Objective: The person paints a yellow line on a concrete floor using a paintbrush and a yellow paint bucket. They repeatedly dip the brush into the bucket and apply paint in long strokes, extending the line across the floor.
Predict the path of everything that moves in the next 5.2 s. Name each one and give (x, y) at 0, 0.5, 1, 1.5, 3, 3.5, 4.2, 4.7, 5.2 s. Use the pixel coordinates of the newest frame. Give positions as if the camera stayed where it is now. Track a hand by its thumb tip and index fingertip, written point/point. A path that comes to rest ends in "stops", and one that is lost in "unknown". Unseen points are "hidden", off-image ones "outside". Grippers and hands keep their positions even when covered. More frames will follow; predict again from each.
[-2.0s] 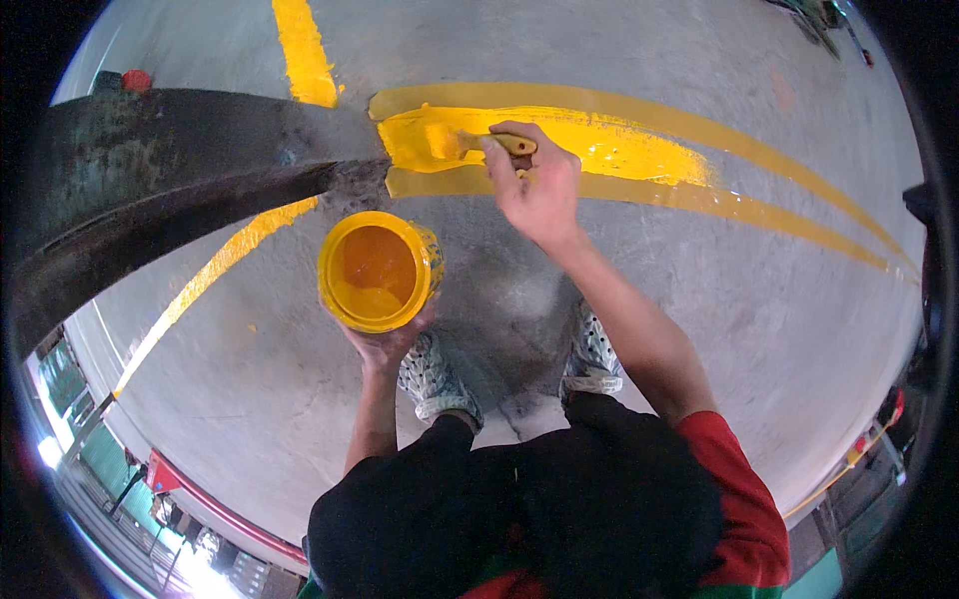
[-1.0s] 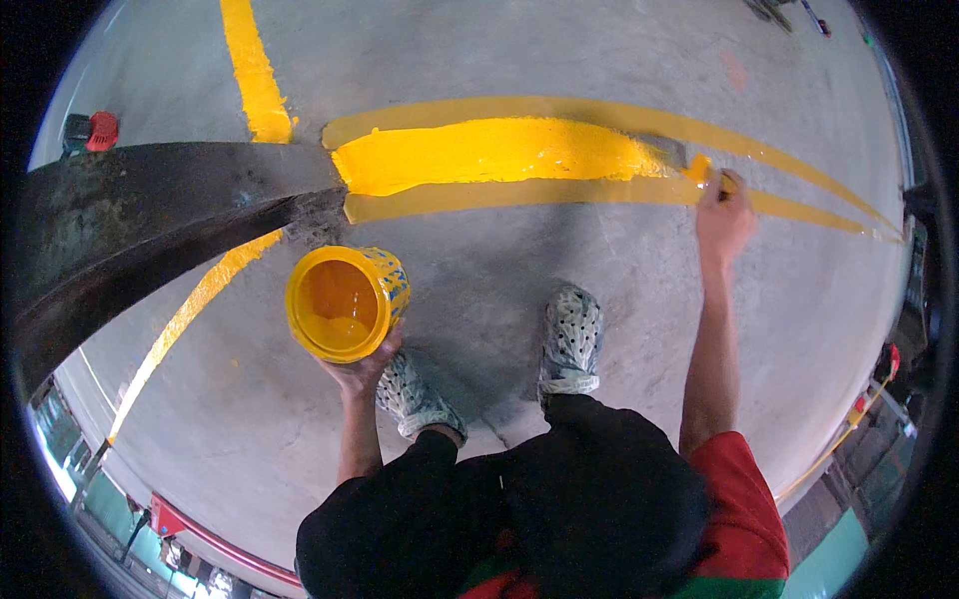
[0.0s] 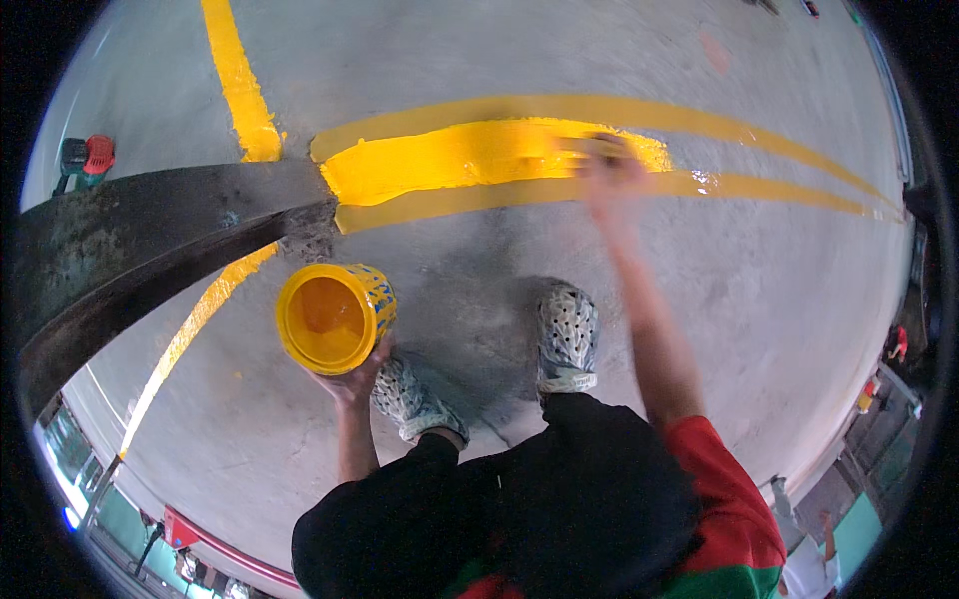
yellow paint bucket: (334, 317) (334, 330) (346, 315) (290, 283) (491, 179) (655, 190) (627, 169) (514, 173) (505, 172)
yellow paintbrush: (577, 147) (378, 164) (697, 170) (599, 154) (734, 170) (750, 188) (722, 175) (616, 177) (714, 156)
left hand: (383, 338)/(302, 317) (388, 351)/(303, 333) (381, 352)/(323, 301) (340, 321)/(285, 296) (533, 231)/(483, 172) (646, 235)/(641, 141) (631, 213)/(601, 128) (559, 221)/(496, 164) (549, 213)/(469, 157)
right hand: (579, 143)/(576, 137) (392, 167)/(399, 152) (712, 168)/(713, 166) (616, 170)/(617, 155) (744, 171)/(743, 167) (763, 200)/(765, 180) (755, 182)/(751, 178) (639, 196)/(643, 176) (713, 172)/(715, 156)

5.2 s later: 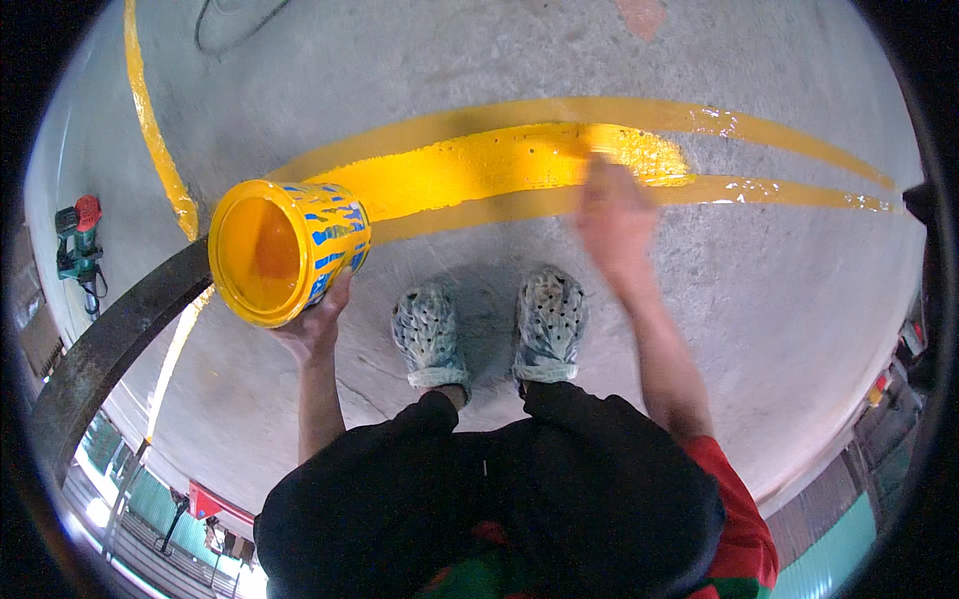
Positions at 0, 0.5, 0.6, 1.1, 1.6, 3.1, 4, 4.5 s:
yellow paint bucket: (288, 252) (265, 255) (269, 253) (263, 250) (261, 249) (243, 252) (286, 182) (279, 176)
yellow paintbrush: (596, 156) (713, 173) (719, 179) (698, 190) (589, 166) (725, 180) (681, 171) (808, 191)
left hand: (341, 274)/(254, 251) (319, 273)/(227, 259) (321, 271)/(231, 253) (311, 265)/(238, 246) (311, 267)/(232, 243) (282, 266)/(231, 251) (328, 212)/(266, 177) (320, 201)/(270, 176)
right hand: (595, 179)/(597, 156) (703, 173)/(709, 163) (699, 192)/(710, 174) (686, 204)/(695, 188) (602, 176)/(605, 168) (726, 184)/(732, 172) (681, 196)/(687, 176) (811, 194)/(812, 187)

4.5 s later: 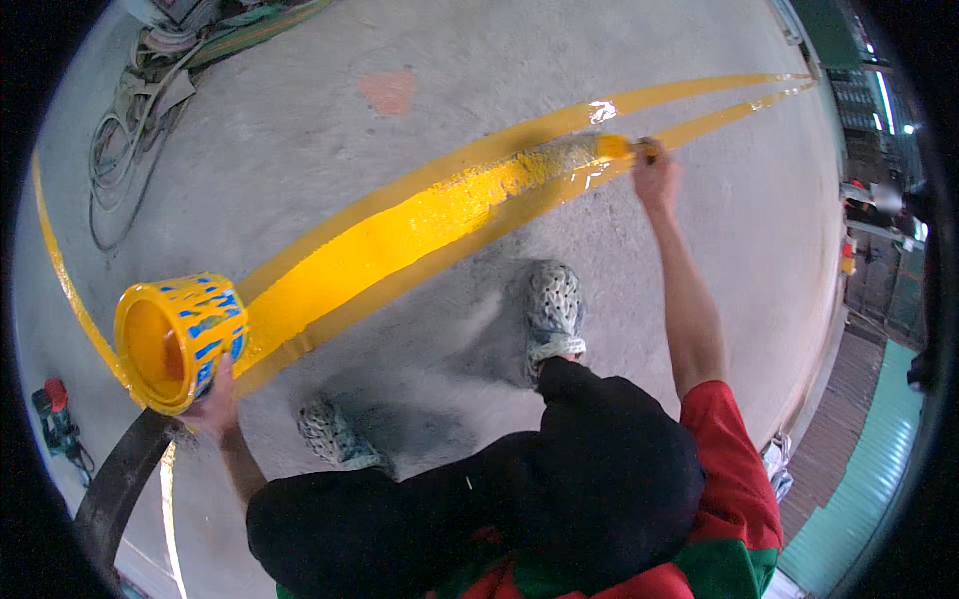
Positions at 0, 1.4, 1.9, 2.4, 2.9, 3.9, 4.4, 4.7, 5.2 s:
yellow paint bucket: (180, 341) (467, 236) (397, 250) (312, 263) (308, 263) (301, 256) (303, 251) (291, 257) (295, 253)
yellow paintbrush: (628, 148) (535, 207) (579, 172) (411, 257) (523, 184) (529, 202) (455, 259) (640, 167) (529, 202)
left hand: (212, 353)/(174, 343) (474, 272)/(421, 207) (430, 283)/(354, 233) (370, 288)/(281, 266) (365, 280)/(290, 260) (352, 272)/(272, 247) (350, 268)/(271, 248) (334, 271)/(270, 253) (338, 268)/(274, 247)
right hand: (632, 149)/(632, 142) (569, 202)/(562, 187) (598, 166)/(597, 160) (450, 263)/(446, 243) (532, 215)/(525, 199) (545, 214)/(544, 198) (490, 269)/(485, 248) (638, 178)/(638, 167) (554, 215)/(553, 202)

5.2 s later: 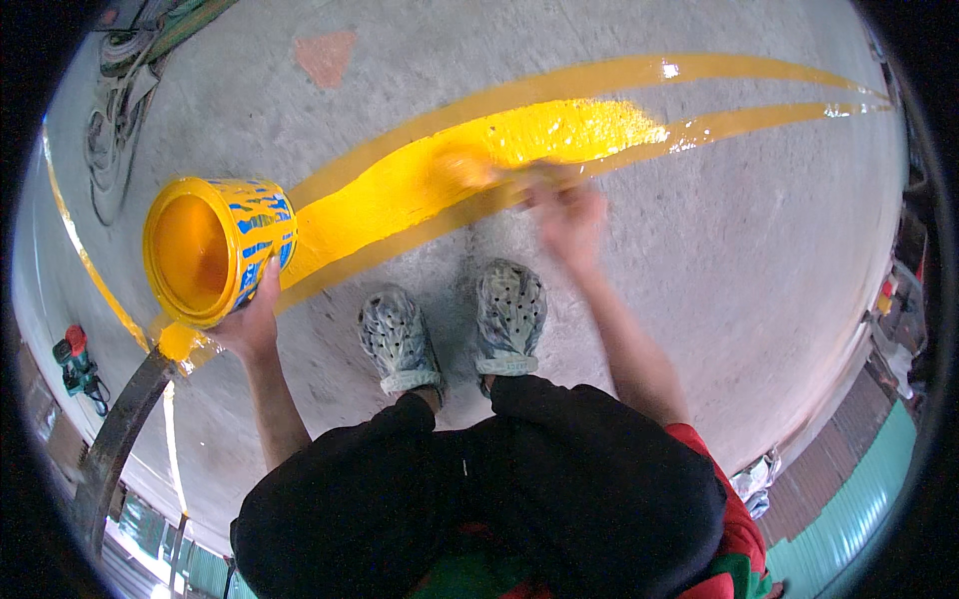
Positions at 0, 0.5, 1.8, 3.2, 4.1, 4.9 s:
yellow paint bucket: (217, 250) (226, 246) (224, 248) (228, 247) (223, 243) (239, 192)
yellow paintbrush: (506, 174) (405, 219) (423, 234) (525, 132) (428, 239) (444, 165)
left hand: (260, 260)/(197, 247) (280, 261)/(208, 243) (261, 264)/(210, 253) (280, 268)/(218, 249) (280, 265)/(217, 249) (299, 245)/(189, 212)
right hand: (536, 195)/(539, 177) (448, 223)/(439, 200) (473, 256)/(465, 232) (554, 147)/(553, 129) (476, 250)/(459, 228) (462, 183)/(461, 146)

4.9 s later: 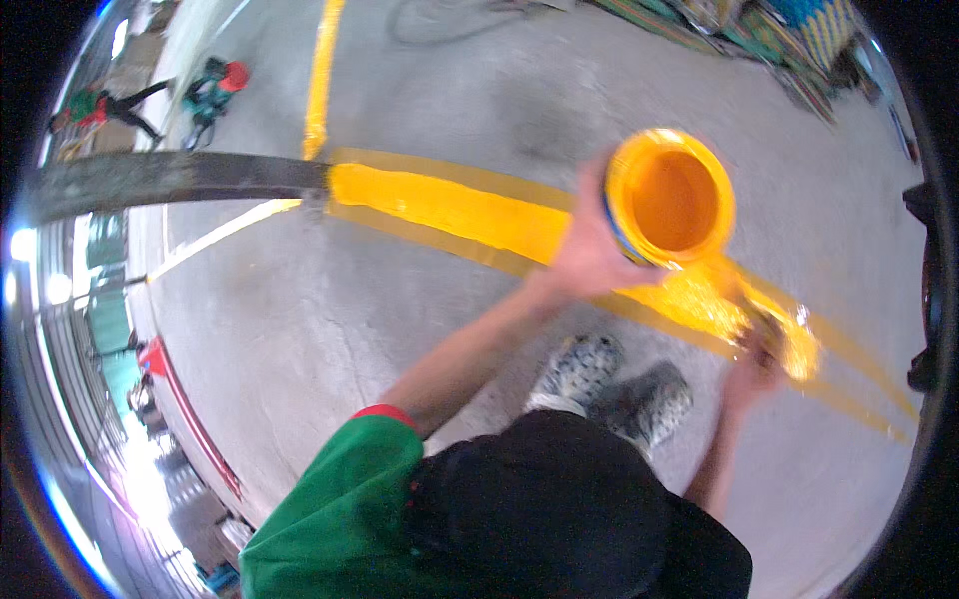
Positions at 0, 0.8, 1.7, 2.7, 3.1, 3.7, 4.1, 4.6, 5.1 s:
yellow paint bucket: (668, 199) (750, 224) (826, 376) (771, 313) (769, 283) (769, 276) (777, 281) stops
yellow paintbrush: (749, 311) hidden (881, 422) (854, 404) (781, 355) (781, 367) (858, 420) (837, 401) (802, 362)
left hand: (660, 270)/(610, 153) (755, 295)/(776, 209) (801, 396)/(844, 341) (754, 357)/(775, 284) (759, 335)/(761, 258) (761, 325)/(765, 262) (771, 326)/(775, 270) (767, 317)/(779, 262) (765, 326)/(771, 267)

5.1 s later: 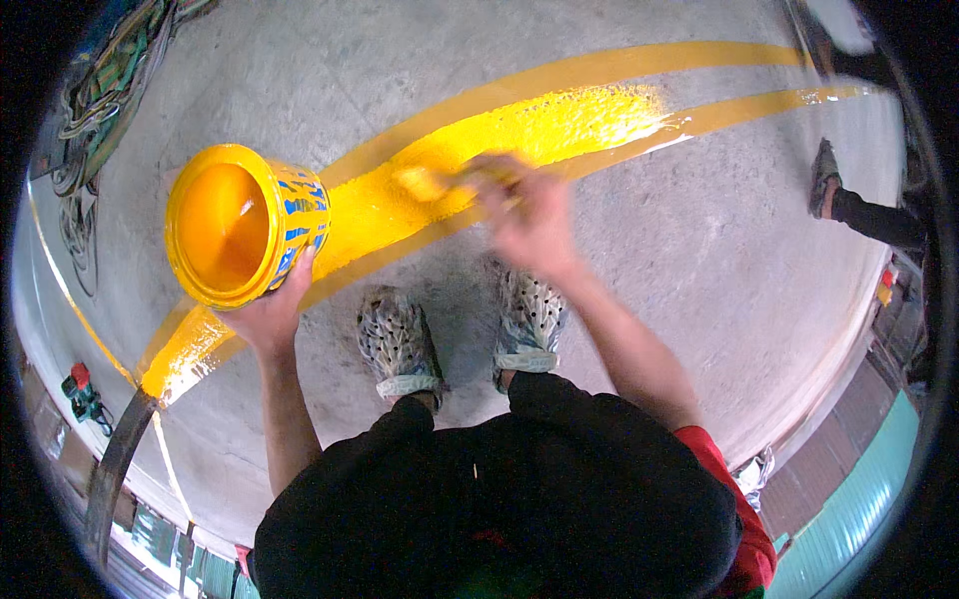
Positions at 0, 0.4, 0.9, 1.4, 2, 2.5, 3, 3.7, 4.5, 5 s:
yellow paint bucket: (244, 226) (236, 229) (226, 232) (231, 211) (247, 178) (420, 138) (672, 97) (552, 103) (487, 103) (467, 108)
yellow paintbrush: (457, 180) (636, 108) (703, 103) (497, 182) (471, 173) (775, 40) (758, 84) (779, 105) (703, 92) (777, 102)
right hand: (504, 182)/(500, 159) (621, 139)/(616, 114) (714, 106)/(716, 100) (540, 196)/(537, 175) (526, 182)/(518, 162) (841, 87)/(830, 65) (786, 91)/(774, 72) (772, 111)/(775, 103) (700, 126)/(698, 106) (778, 103)/(779, 98)

